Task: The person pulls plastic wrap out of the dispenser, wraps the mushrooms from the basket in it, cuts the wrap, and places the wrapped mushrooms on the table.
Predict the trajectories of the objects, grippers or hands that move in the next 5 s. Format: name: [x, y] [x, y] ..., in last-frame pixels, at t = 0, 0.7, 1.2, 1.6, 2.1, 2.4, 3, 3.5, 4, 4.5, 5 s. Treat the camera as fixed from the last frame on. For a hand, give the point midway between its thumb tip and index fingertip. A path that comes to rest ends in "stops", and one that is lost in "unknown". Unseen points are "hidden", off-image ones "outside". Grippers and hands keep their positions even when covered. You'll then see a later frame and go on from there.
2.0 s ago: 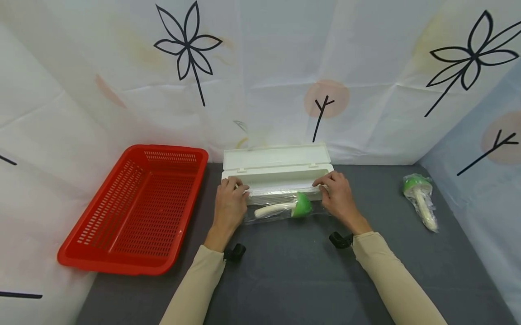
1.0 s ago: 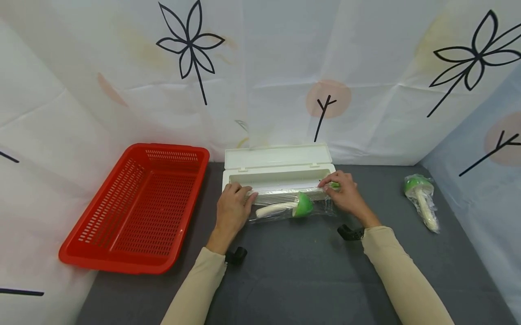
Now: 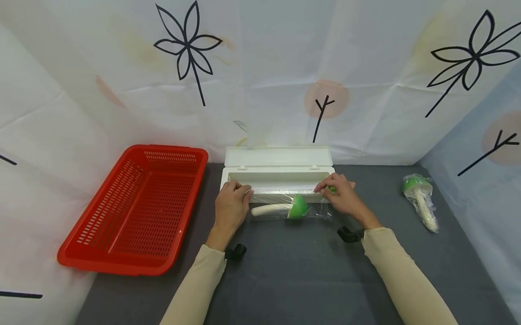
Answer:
left hand: [249, 189] [251, 193] [247, 211] [243, 209] [239, 215] [238, 218] [240, 218] [241, 216] [241, 216] [238, 225] [238, 229]
right hand: [318, 192] [317, 193] [313, 204] [314, 207] [318, 212] [320, 217] [322, 221] [325, 217] [323, 216] [324, 224] [324, 228]

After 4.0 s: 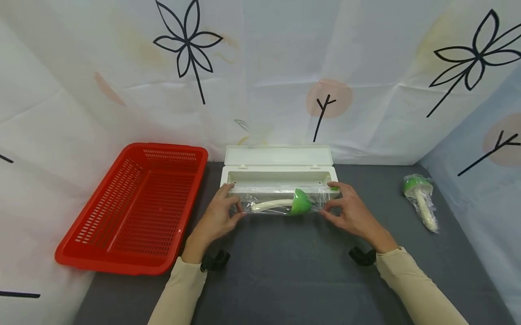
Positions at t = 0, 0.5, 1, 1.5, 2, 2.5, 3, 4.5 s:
toy mushroom with green cap: [288, 202] [289, 210] [289, 212] [288, 211] [289, 211] [290, 210] [288, 214] [287, 222]
sheet of clear plastic wrap: [282, 199] [282, 205] [283, 207] [283, 206] [284, 206] [285, 207] [283, 211] [282, 223]
left hand: [241, 215] [238, 225] [238, 229] [238, 229] [239, 232] [239, 232] [241, 227] [252, 209]
right hand: [323, 216] [325, 224] [324, 227] [325, 226] [327, 227] [332, 226] [324, 227] [311, 221]

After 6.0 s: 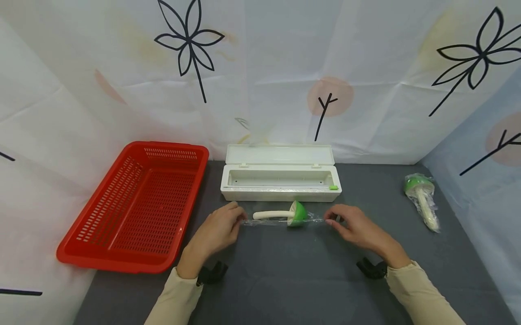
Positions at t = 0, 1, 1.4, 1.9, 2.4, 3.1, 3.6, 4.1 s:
toy mushroom with green cap: [287, 214] [288, 205] [288, 203] [288, 201] [288, 203] stops
sheet of clear plastic wrap: [284, 219] [282, 204] [283, 201] [283, 199] [283, 200] [283, 203] [283, 203] [287, 210]
left hand: [242, 223] [241, 191] [238, 189] [239, 185] [242, 187] [255, 194] stops
right hand: [325, 224] [319, 189] [318, 188] [315, 188] [314, 189] [316, 188] [314, 191] [315, 193]

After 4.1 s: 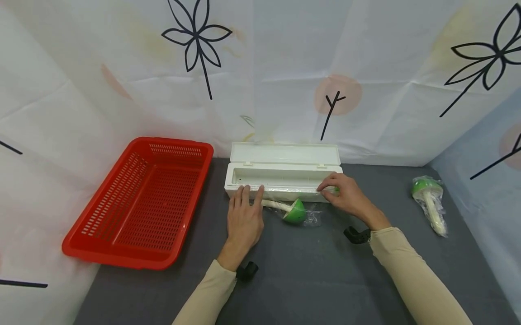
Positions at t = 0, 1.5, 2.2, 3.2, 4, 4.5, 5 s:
sheet of clear plastic wrap: [291, 209] [287, 200] [288, 200] [254, 203] stops
left hand: [261, 195] [257, 193] [257, 193] [298, 179] [336, 183] [340, 186] [334, 188]
right hand: [320, 193] [327, 184] [334, 185] stops

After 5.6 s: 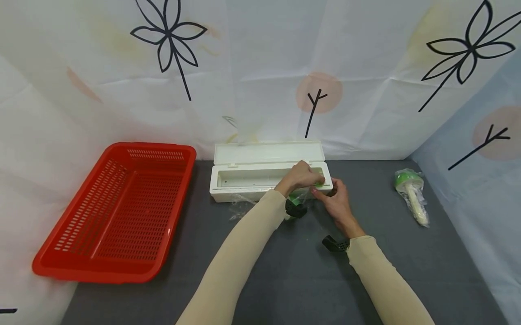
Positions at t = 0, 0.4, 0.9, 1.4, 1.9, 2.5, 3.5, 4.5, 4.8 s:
sheet of clear plastic wrap: [240, 205] [240, 205] [240, 205] [240, 205] [240, 205] [240, 205] [240, 205] [270, 209] [270, 209]
left hand: [316, 183] [312, 182] [302, 184] [274, 188] [253, 186] [236, 187] [222, 182] [234, 203] [233, 206]
right hand: [320, 184] [321, 185] [320, 184] [320, 185] [320, 184] [320, 185] [320, 183] [310, 192] [312, 193]

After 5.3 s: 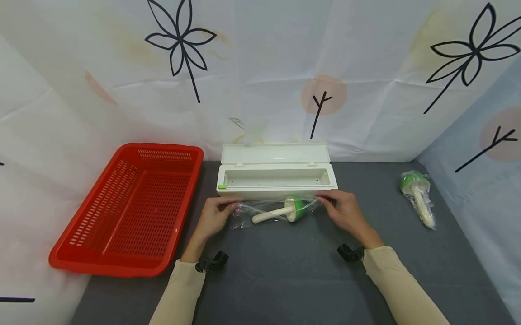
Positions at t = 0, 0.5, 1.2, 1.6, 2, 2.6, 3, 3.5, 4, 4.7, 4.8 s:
sheet of clear plastic wrap: [275, 209] [276, 211] [276, 212] [278, 212] [285, 214] [287, 216] [286, 219] stops
left hand: [239, 204] [250, 214] [255, 215] [283, 213] [292, 211] [289, 210] [288, 211] [289, 211] [288, 215] [283, 215] [283, 215]
right hand: [316, 199] [315, 205] [303, 213] [303, 211] [303, 213] [300, 212] [296, 210] [295, 211] [296, 212] [289, 214] [291, 213]

